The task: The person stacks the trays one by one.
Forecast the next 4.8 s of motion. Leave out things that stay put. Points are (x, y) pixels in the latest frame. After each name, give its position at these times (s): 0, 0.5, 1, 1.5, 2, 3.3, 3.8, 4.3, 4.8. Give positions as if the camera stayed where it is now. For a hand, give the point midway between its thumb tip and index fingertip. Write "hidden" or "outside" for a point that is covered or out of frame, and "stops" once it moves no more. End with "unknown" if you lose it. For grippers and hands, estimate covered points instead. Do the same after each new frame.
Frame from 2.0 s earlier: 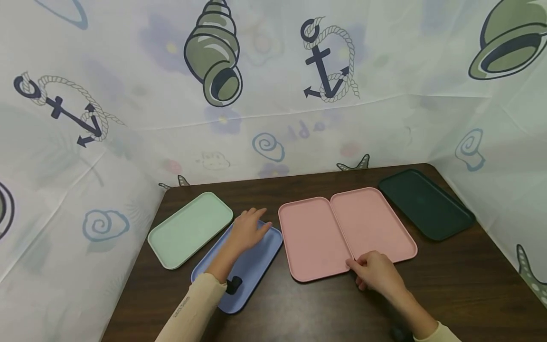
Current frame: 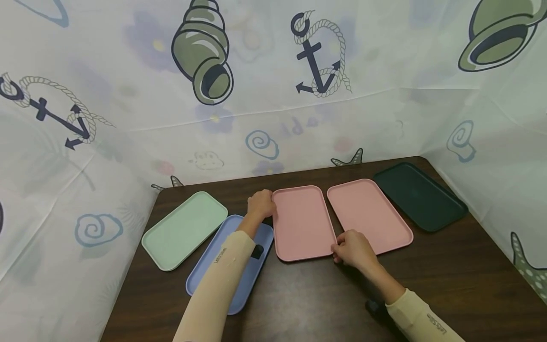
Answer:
left hand: (265, 202) (267, 201) (266, 204) (268, 202) (249, 230) (186, 282) (187, 290) (189, 299) (196, 300)
right hand: (326, 248) (325, 248) (324, 246) (326, 242) (323, 241) (252, 273) (252, 272) (255, 272) (263, 260)

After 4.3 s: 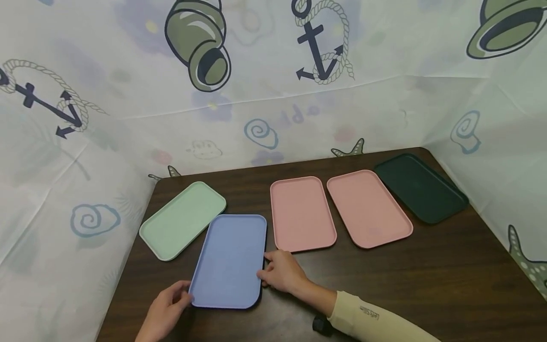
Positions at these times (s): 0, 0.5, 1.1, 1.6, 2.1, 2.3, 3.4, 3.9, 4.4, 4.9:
blue tray: (230, 260) (235, 253) (270, 230) (295, 211) (303, 211) (304, 211) (303, 213) (304, 213) (309, 209) (309, 209)
left hand: (187, 289) (195, 290) (232, 258) (259, 236) (268, 233) (270, 233) (270, 236) (268, 235) (279, 228) (340, 250)
right hand: (254, 262) (262, 251) (292, 227) (317, 212) (322, 208) (323, 208) (322, 210) (324, 211) (346, 206) (402, 213)

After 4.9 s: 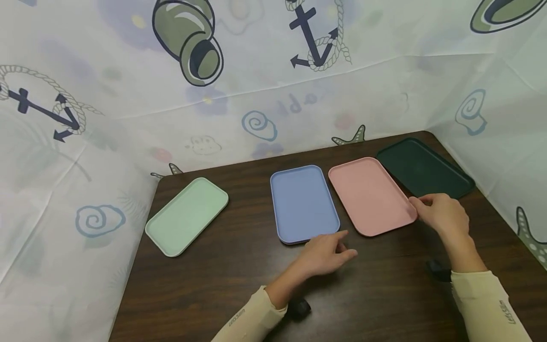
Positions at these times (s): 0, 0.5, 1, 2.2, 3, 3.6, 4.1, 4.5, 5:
pink tray: (372, 196) (372, 196) (372, 196) (374, 195) (338, 190) (305, 196) (302, 199) stops
left hand: (343, 240) (358, 235) (359, 234) (342, 220) (304, 216) (274, 227) stops
right hand: (406, 200) (404, 207) (404, 208) (405, 215) (368, 212) (333, 214) (328, 217) stops

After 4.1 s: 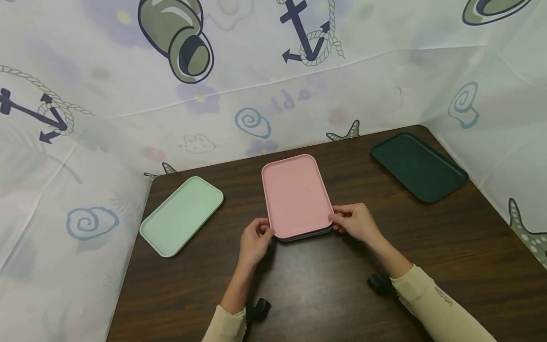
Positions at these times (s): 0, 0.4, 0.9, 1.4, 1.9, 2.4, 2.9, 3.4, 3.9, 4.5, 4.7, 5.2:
mint green tray: (181, 216) (181, 216) (181, 216) (181, 216) (181, 216) (181, 216) (181, 216) (181, 216) (181, 216) (181, 215) (182, 216) (192, 225)
left hand: (266, 225) (266, 226) (266, 226) (267, 226) (267, 226) (267, 227) (235, 233) (158, 247) (129, 230) (135, 227) (134, 228) (147, 246)
right hand: (323, 213) (324, 215) (324, 215) (324, 215) (324, 215) (324, 214) (320, 208) (266, 242) (227, 263) (218, 252) stops

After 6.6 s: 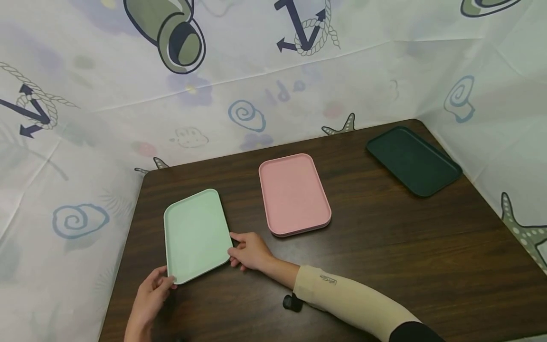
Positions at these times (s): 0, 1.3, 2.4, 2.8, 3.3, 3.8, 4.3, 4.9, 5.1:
mint green tray: (197, 235) (219, 210) (283, 189) (292, 189) stops
left hand: (165, 270) (194, 253) (253, 220) (261, 218) (262, 216) (262, 217) (263, 218) (266, 221) (267, 223)
right hand: (222, 241) (253, 217) (313, 201) (320, 202) (320, 203) (320, 204) (320, 204) (320, 204) (325, 204)

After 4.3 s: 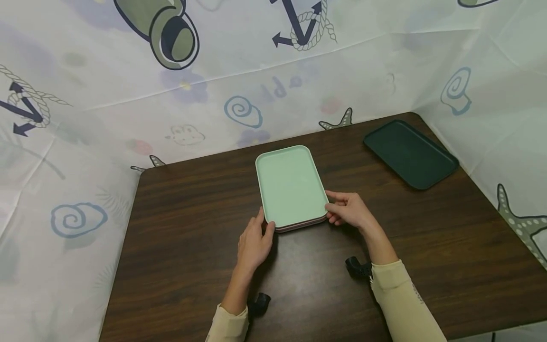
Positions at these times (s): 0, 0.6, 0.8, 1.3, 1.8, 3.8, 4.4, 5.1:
dark green tray: (411, 155) (411, 155) (411, 155) (411, 155) (411, 155) (402, 168) (399, 168) (383, 152)
left hand: (261, 214) (264, 216) (265, 219) (277, 218) (347, 229) (376, 193) (368, 193) (350, 185)
right hand: (318, 199) (318, 199) (322, 199) (373, 191) (436, 174) (431, 188) (429, 194) (418, 180)

